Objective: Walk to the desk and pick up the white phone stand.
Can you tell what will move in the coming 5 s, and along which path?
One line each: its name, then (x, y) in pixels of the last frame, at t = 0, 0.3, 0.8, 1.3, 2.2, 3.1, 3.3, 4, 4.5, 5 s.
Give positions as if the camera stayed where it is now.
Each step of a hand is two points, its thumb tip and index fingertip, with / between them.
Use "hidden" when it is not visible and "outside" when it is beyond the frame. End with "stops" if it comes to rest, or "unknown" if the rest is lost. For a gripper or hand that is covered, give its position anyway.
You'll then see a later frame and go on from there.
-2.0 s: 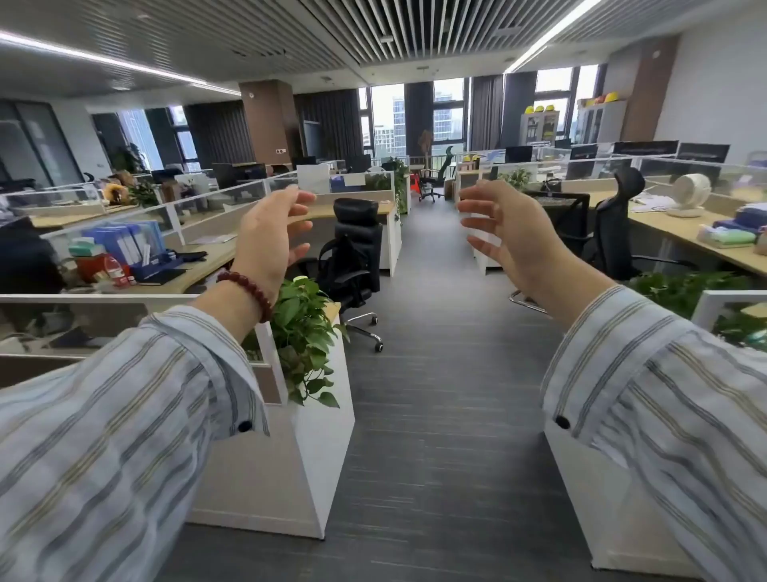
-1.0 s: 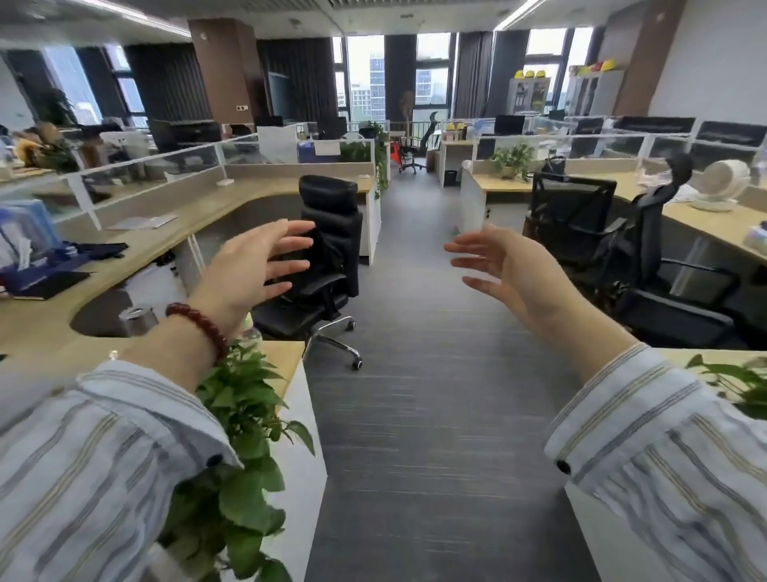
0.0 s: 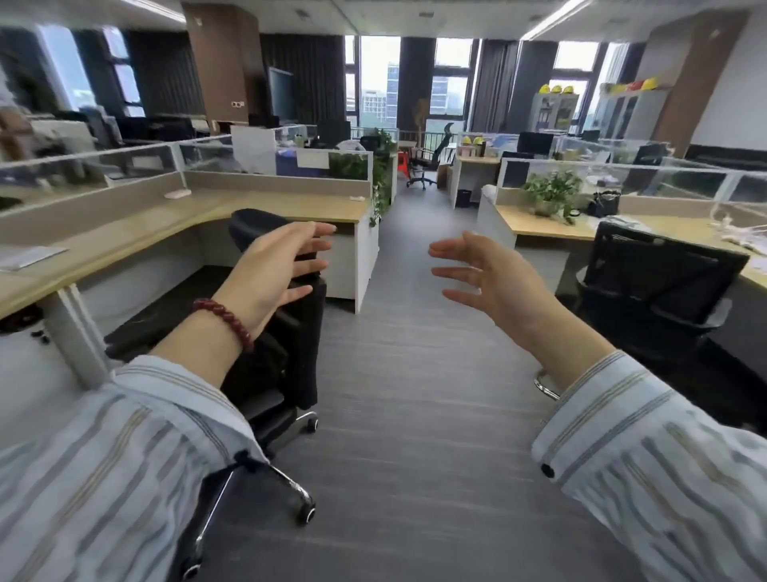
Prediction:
white folding phone stand: (357, 198) (357, 198) (357, 198) (357, 198) (357, 198) (357, 198) (357, 198) (356, 199) (351, 169) (370, 130)
left hand: (315, 223)/(340, 226) (370, 166)/(384, 172) (394, 149)/(401, 151) (365, 146)/(369, 145) (374, 144)/(377, 142) (353, 177)/(354, 177) (351, 188)/(351, 191) (350, 198)/(351, 198) (348, 165)/(348, 168) (366, 127)/(368, 127)
right hand: (459, 232)/(430, 247) (458, 171)/(441, 180) (444, 147)/(435, 152) (401, 144)/(396, 147) (395, 143)/(393, 143) (360, 176)/(359, 176) (357, 185)/(355, 187) (356, 199)/(355, 199) (349, 170)/(349, 172) (365, 128)/(366, 132)

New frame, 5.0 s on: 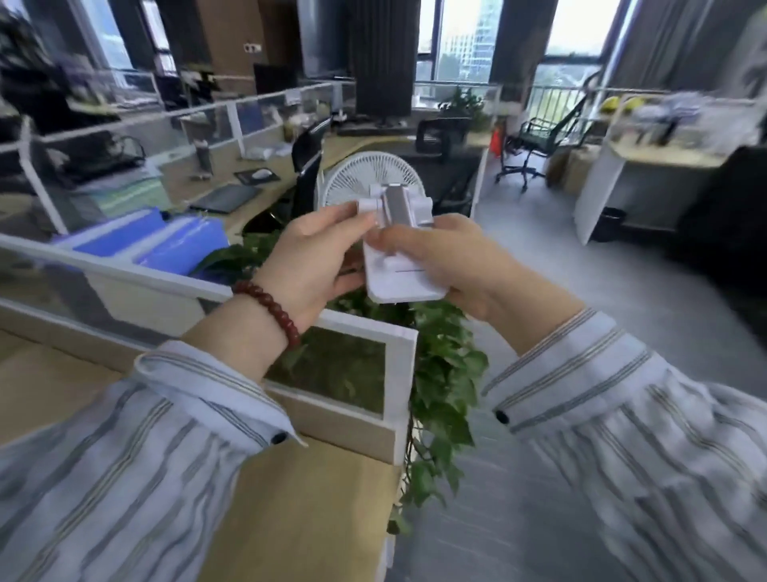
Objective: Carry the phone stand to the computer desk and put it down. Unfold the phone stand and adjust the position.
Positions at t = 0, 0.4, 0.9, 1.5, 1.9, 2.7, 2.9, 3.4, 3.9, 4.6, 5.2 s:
white folding phone stand: (401, 246) (671, 260) outside outside outside outside outside outside outside outside outside
left hand: (376, 216)/(390, 207) (648, 225)/(669, 230) outside outside outside outside outside outside outside outside outside
right hand: (362, 238)/(376, 247) (688, 240)/(654, 246) outside outside outside outside outside outside outside outside outside

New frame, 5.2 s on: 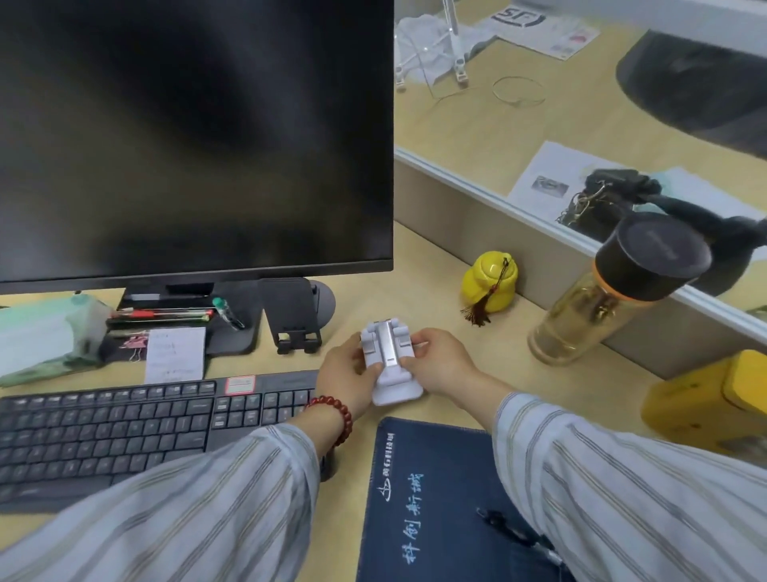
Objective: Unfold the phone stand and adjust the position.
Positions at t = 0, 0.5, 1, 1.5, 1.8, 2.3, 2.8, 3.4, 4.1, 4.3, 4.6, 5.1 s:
white folding phone stand: (391, 360) (392, 361) (388, 362) (389, 363) (392, 364) (398, 374) (399, 363) (399, 356) (413, 349) (418, 342) (427, 338) (429, 336)
left hand: (377, 362)/(380, 337) (377, 364)/(360, 307) (401, 404)/(364, 304) (402, 405)/(359, 304) (406, 403)/(361, 299) (410, 414)/(362, 304) (410, 414)/(381, 323) (411, 411)/(383, 331) (416, 410)/(405, 333) (430, 401)/(410, 329) (439, 398)/(410, 323) (438, 397)/(409, 319)
right hand: (400, 355)/(404, 345) (409, 358)/(412, 312) (391, 401)/(378, 315) (393, 398)/(386, 341) (397, 404)/(388, 346) (391, 378)/(383, 341) (392, 310)/(388, 324) (391, 291)/(399, 322) (409, 291)/(414, 327) (413, 335)/(408, 330) (418, 336)/(412, 320) (420, 308)/(419, 320)

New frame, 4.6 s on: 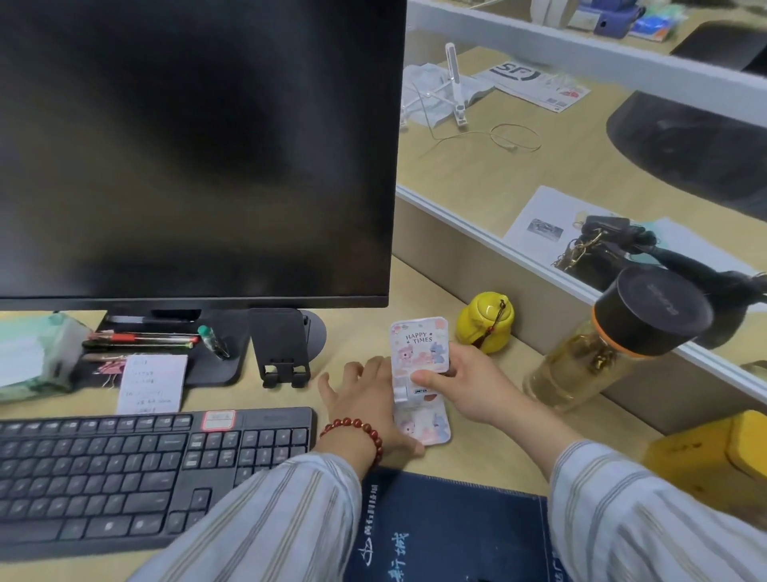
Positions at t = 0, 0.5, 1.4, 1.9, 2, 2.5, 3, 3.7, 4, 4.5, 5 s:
right hand: (411, 377)/(405, 359) (414, 348)/(413, 361) (423, 338)/(409, 369) (418, 386)/(422, 332) (415, 378)/(423, 341) (426, 365)/(422, 369) (421, 373)/(420, 359) (426, 380)/(417, 367) (425, 381)/(418, 370) (433, 366)/(424, 387) (431, 457)/(445, 337)

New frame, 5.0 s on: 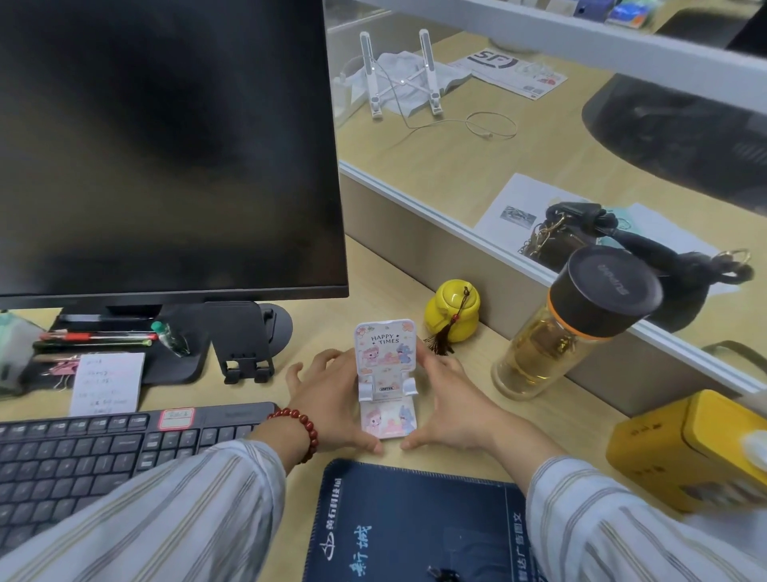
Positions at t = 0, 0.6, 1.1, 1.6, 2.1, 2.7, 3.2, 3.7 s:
white folding phone stand: (386, 377) (376, 367) (390, 368) (382, 365) (381, 362) (378, 357) (379, 364) (376, 368)
left hand: (391, 446)/(381, 351) (389, 434)/(366, 346) (384, 435)/(392, 351) (389, 431)/(380, 352) (392, 427)/(373, 351) (389, 423)/(371, 347) (380, 425)/(373, 346) (384, 435)/(369, 357)
right hand: (395, 448)/(411, 327) (389, 429)/(382, 342) (385, 433)/(408, 335) (377, 401)/(397, 339) (391, 426)/(385, 350) (391, 419)/(382, 349) (381, 423)/(391, 352) (386, 427)/(388, 359)

